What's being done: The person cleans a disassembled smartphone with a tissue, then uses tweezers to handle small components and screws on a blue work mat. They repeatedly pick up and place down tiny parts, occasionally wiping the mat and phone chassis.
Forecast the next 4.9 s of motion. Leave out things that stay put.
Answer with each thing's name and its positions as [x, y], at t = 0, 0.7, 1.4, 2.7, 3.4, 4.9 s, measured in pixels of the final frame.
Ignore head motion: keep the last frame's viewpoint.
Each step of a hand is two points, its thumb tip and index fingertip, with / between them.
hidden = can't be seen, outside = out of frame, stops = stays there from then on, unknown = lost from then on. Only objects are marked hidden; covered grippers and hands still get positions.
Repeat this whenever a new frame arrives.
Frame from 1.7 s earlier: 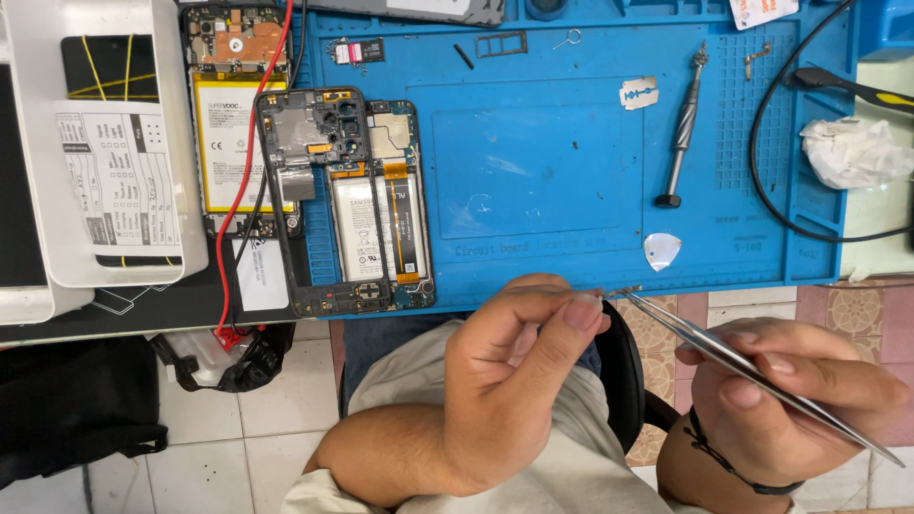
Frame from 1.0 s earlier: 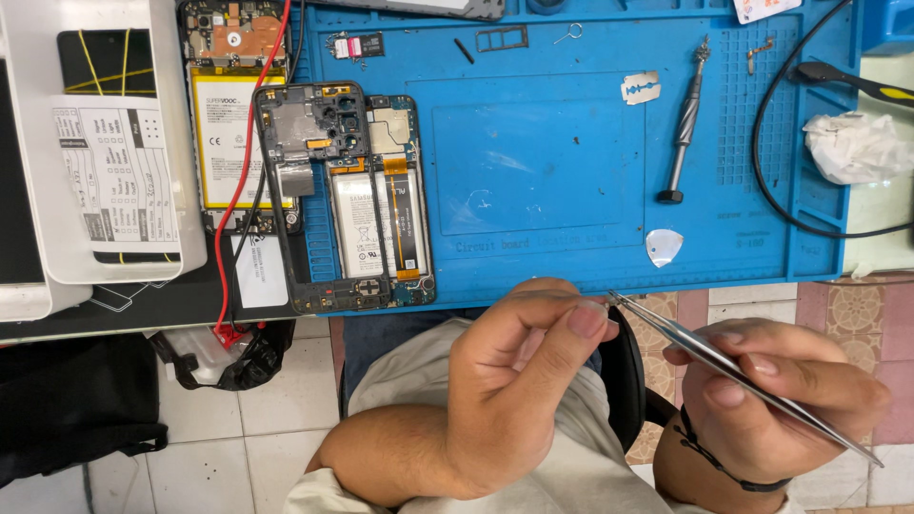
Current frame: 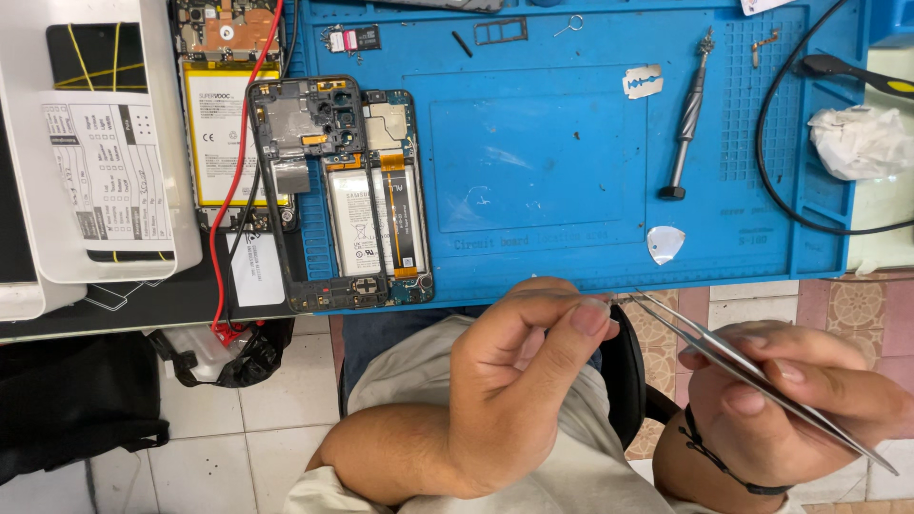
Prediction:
metal tweezers: [761, 381] [792, 372] [791, 343] [797, 245] [722, 205] [711, 217]
small silver flex strip: [614, 298] [619, 308] [639, 377] [597, 285] [687, 363] [716, 337]
left hand: [586, 326]/[595, 314] [593, 323]/[594, 327] [619, 357]/[603, 367] [570, 299]/[561, 307] [653, 377]/[653, 352] [677, 361]/[675, 319]
right hand: [736, 380]/[799, 363] [801, 387]/[831, 362] [817, 342]/[808, 314] [755, 292]/[757, 217] [728, 237]/[757, 182] [743, 344]/[780, 342]

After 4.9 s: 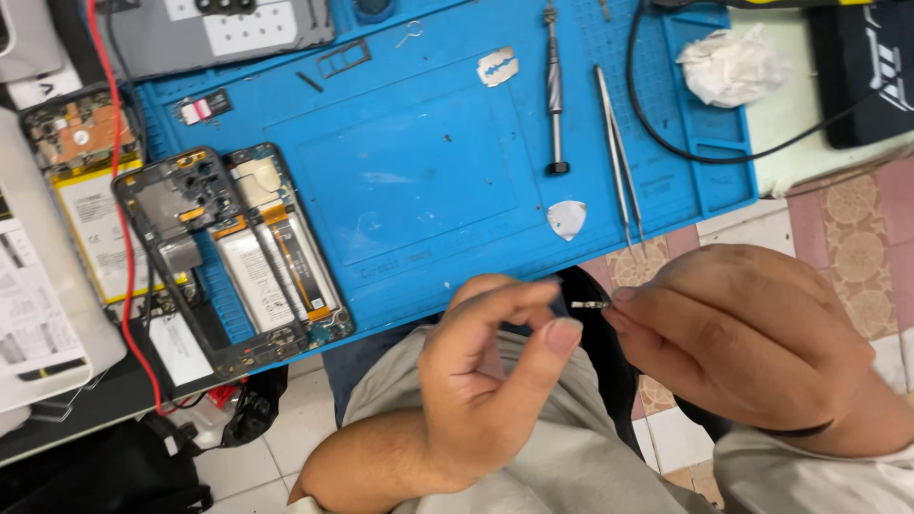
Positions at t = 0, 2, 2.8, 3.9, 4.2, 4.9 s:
left hand: [561, 336]/[546, 297] [513, 271]/[502, 264] [544, 327]/[524, 317] [495, 317]/[481, 311] [443, 301]/[423, 305] unknown
right hand: [621, 303]/[640, 295] outside [797, 198]/[853, 175] outside outside outside

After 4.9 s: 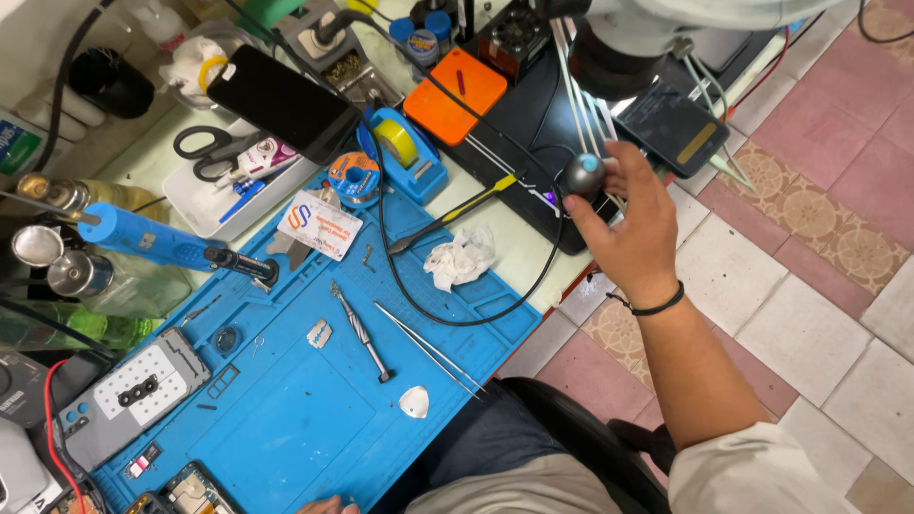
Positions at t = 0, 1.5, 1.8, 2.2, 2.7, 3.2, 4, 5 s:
metal tweezers: [428, 348] [428, 348] [380, 320] [343, 366] [253, 479] stops
silver precision screwdriver: [361, 331] [361, 331] [361, 331] [361, 331] [359, 336] [344, 364] [364, 300] [388, 296]
right hand: [569, 201]/[610, 145] [414, 382]/[407, 345] [400, 356]/[394, 331] [339, 372]/[341, 348] [343, 367]/[324, 353] [336, 389]/[313, 379] [360, 322]/[342, 311] [382, 318]/[374, 304]

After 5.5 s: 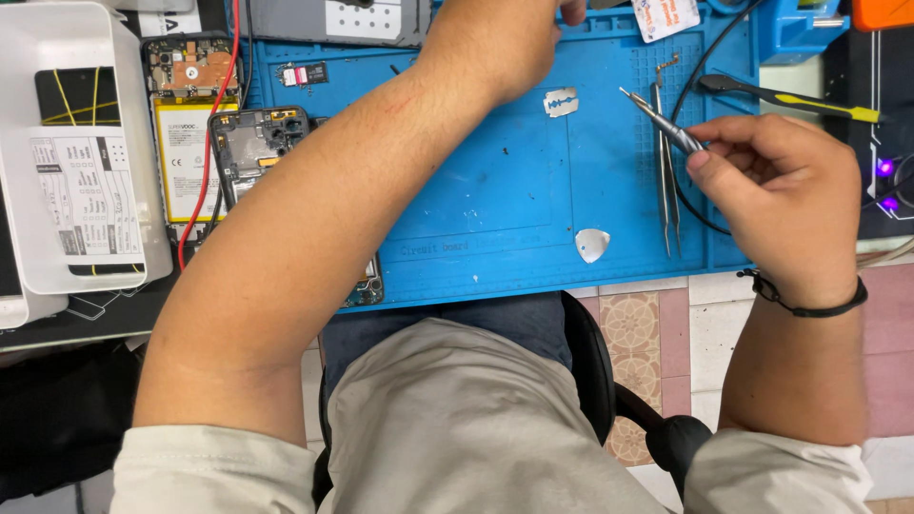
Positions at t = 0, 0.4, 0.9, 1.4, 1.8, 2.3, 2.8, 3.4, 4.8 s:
silver precision screwdriver: [676, 134] [654, 128] [612, 100] [645, 149] stops
crumpled white tissue: [764, 148] [764, 148] [764, 148] [764, 148] [764, 148] [764, 148] [764, 148] [764, 148] [488, 273]
right hand: [695, 163]/[698, 134] [666, 153]/[678, 132] [588, 172]/[584, 140] [532, 281]/[522, 186] [516, 357]/[494, 262] [563, 316]/[572, 219] [557, 289]/[564, 223] [725, 199]/[728, 181] [534, 312]/[515, 297]

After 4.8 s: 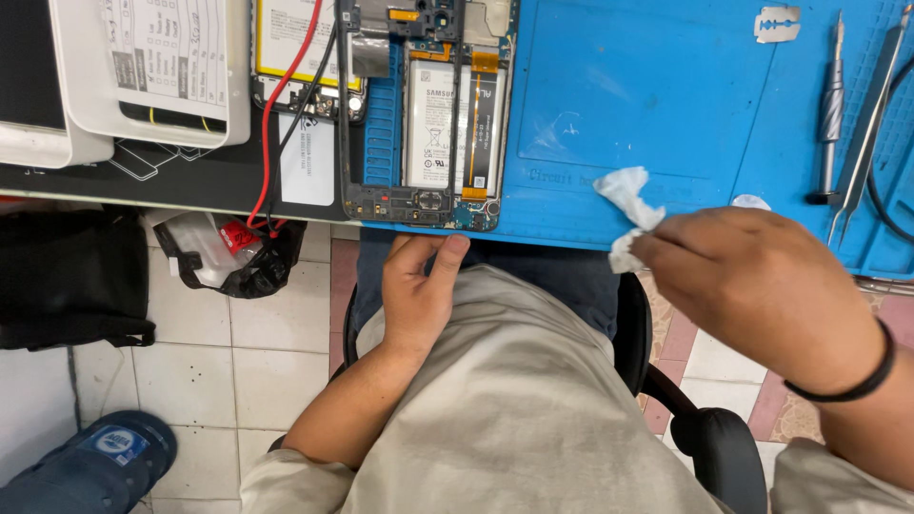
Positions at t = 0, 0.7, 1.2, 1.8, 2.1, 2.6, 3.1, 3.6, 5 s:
crumpled white tissue: [630, 217] [646, 197] [545, 161] [598, 99] [588, 120] [657, 234] outside outside outside
left hand: [461, 241]/[460, 242] [459, 246]/[460, 242] [458, 242]/[458, 238] [464, 240]/[463, 233] [459, 236]/[461, 230] [685, 283]/[693, 217] [676, 299]/[688, 251] [667, 327]/[730, 264] [494, 269]/[472, 234]
right hand: [667, 276]/[651, 252] [658, 229]/[668, 230] [557, 207]/[541, 183] [594, 131]/[591, 100] [634, 171]/[630, 152] [758, 247]/[764, 217] outside [775, 335]/[792, 288] outside

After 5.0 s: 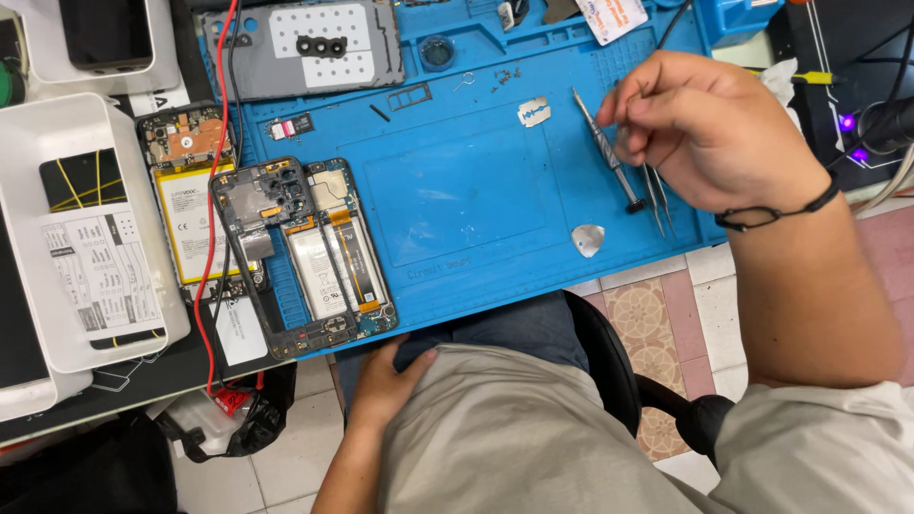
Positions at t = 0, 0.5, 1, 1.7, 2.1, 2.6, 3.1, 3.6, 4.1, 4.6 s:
small copper flex cable: hidden [550, 238] [514, 279] [522, 293] [525, 269] [530, 272] stops
left hand: [434, 352]/[409, 330] [496, 341]/[480, 307] [485, 276]/[443, 235] [490, 292]/[436, 236] [501, 294]/[434, 222] [507, 293]/[446, 228] [511, 295]/[454, 233] [507, 298]/[454, 232] [506, 298]/[457, 243] [502, 297]/[460, 249]
right hand: [644, 104]/[633, 107] [541, 224]/[533, 222] [510, 279]/[501, 269] [526, 273]/[529, 266] [526, 275]/[529, 259] [529, 277]/[537, 263] [530, 276]/[539, 266] [524, 266]/[536, 265] stops

